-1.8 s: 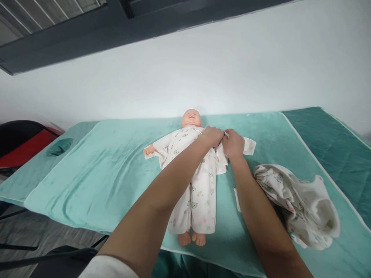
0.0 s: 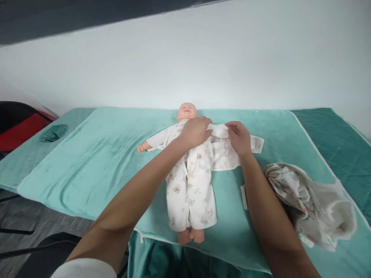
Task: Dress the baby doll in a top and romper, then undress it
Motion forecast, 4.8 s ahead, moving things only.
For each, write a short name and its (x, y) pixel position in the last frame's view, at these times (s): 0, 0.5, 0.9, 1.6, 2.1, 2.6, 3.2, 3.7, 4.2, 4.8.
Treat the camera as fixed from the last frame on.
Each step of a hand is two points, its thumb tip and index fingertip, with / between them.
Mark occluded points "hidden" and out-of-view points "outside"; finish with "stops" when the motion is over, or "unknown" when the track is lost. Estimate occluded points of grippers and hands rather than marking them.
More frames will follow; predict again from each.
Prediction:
baby doll with white cloth body: (188, 151) (192, 148) (193, 147) (196, 135) stops
white floral-print baby pants: (190, 185) (191, 181) (193, 186) (194, 187) (197, 189) (195, 191) (193, 185) (193, 173) (195, 177) (193, 179)
left hand: (210, 130)/(210, 127) (183, 130)/(181, 126) (192, 140)/(188, 138) (183, 142)/(179, 146) (178, 172)/(177, 176) (178, 171)/(178, 174) (178, 160)/(178, 162) (181, 150)/(180, 152) (186, 169)/(181, 168) (183, 170)/(179, 173)
right hand: (231, 130)/(226, 125) (204, 137)/(201, 129) (190, 143)/(194, 132) (204, 156)/(215, 163) (204, 159)/(210, 161) (203, 167)/(212, 172) (199, 167)/(207, 172) (201, 151)/(207, 156) (202, 159)/(207, 159) (193, 192)/(202, 177)

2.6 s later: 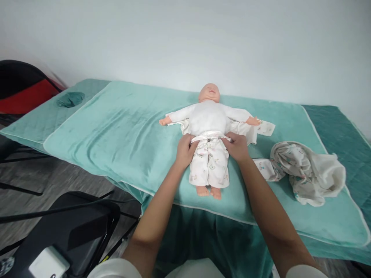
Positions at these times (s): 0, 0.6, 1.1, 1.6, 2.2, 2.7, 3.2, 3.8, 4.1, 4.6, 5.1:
white floral-print baby pants: (209, 160) (208, 155) (209, 145) (210, 148) (209, 150) (208, 153) (209, 156) (207, 170) (208, 190) (182, 231) hidden
left hand: (197, 141)/(196, 144) (198, 131)/(198, 133) (201, 123)/(199, 126) (204, 139)/(199, 140) (202, 140)/(198, 143) (206, 171)/(198, 152) (205, 173)/(201, 147) (197, 180)/(200, 164) (175, 193)/(185, 186) (95, 9)/(155, 90) unknown
right hand: (221, 138)/(227, 144) (219, 137)/(223, 144) (220, 125)/(223, 131) (220, 132)/(223, 134) (211, 157)/(218, 148) (214, 152)/(219, 148) (207, 174)/(216, 162) (210, 183)/(215, 175) (221, 186)/(232, 182) unknown

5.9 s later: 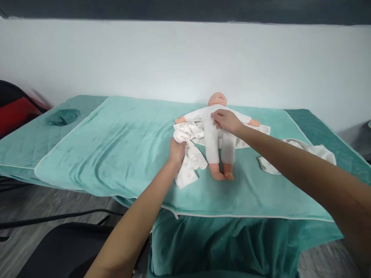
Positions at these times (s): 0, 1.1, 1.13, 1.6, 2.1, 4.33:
baby doll with white cloth body: (218, 127) (164, 116) (162, 116) (148, 116) (152, 119) (152, 119)
white floral-print baby pants: (188, 154) (186, 160) (186, 160) (186, 160) (186, 161) (3, 275)
white floral-print baby top: (241, 139) (241, 139) (241, 139) (241, 139) (219, 132) outside
left hand: (186, 140)/(184, 133) (158, 114)/(162, 121) (154, 115)/(158, 121) (141, 118)/(146, 125) (185, 145)/(180, 140) outside
right hand: (210, 114)/(213, 120) (167, 96)/(175, 95) (163, 96)/(171, 96) (162, 97)/(169, 100) (213, 122)/(215, 121) (218, 183)/(212, 172)

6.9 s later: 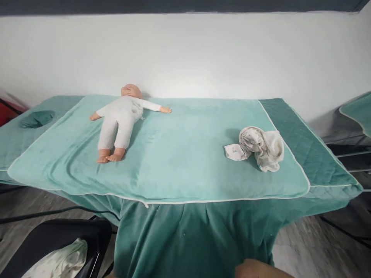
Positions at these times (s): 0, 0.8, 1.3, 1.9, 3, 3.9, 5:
white baby top with teal print: (267, 151) (267, 151) (268, 151) (217, 143) (216, 146) (212, 145) (196, 151)
crumpled teal-print baby romper: (251, 140) (251, 140) (246, 135) (199, 135) (208, 135) (266, 136) (274, 144)

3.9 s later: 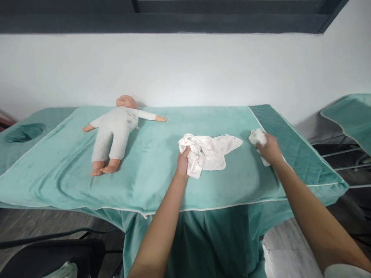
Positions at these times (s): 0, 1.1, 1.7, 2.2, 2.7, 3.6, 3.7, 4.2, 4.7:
white baby top with teal print: (208, 152) (191, 161) (197, 145) (197, 150) (198, 146) (192, 155) (191, 154) (192, 141) (191, 137)
crumpled teal-print baby romper: (259, 141) (266, 147) stops
left hand: (191, 146)/(192, 143) (193, 138)/(199, 136) (162, 125)/(170, 117) (163, 126)/(175, 113) (152, 127)/(159, 116) (182, 145)/(178, 141) (181, 143)/(177, 137) (185, 129)/(179, 122) (183, 126)/(179, 120)
right hand: (258, 142)/(262, 132) (195, 145)/(201, 139) (221, 126)/(220, 122) (224, 126)/(218, 123) (242, 122)/(235, 119) (195, 145)/(197, 138) (195, 143)/(200, 134) (197, 129)/(202, 119) (197, 126)/(201, 117)

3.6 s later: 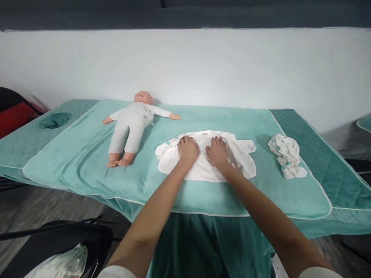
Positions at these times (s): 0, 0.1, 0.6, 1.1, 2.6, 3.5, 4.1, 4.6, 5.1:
white baby top with teal print: (205, 156) (204, 156) (206, 141) (205, 138) (206, 138) (211, 138) stops
left hand: (195, 145)/(192, 140) (195, 143)/(191, 137) (199, 129)/(194, 121) (198, 126)/(193, 119) (196, 145)/(197, 142) (195, 144)/(197, 141) (195, 144)/(196, 140) (194, 143)/(193, 138) (187, 144)/(188, 136)
right hand: (209, 147)/(211, 139) (210, 144)/(215, 136) (212, 130)/(218, 120) (212, 127)/(217, 118) (211, 158)/(208, 151) (259, 135)/(257, 127) (219, 134)/(215, 129) (199, 128)/(200, 124) (190, 124)/(191, 117)

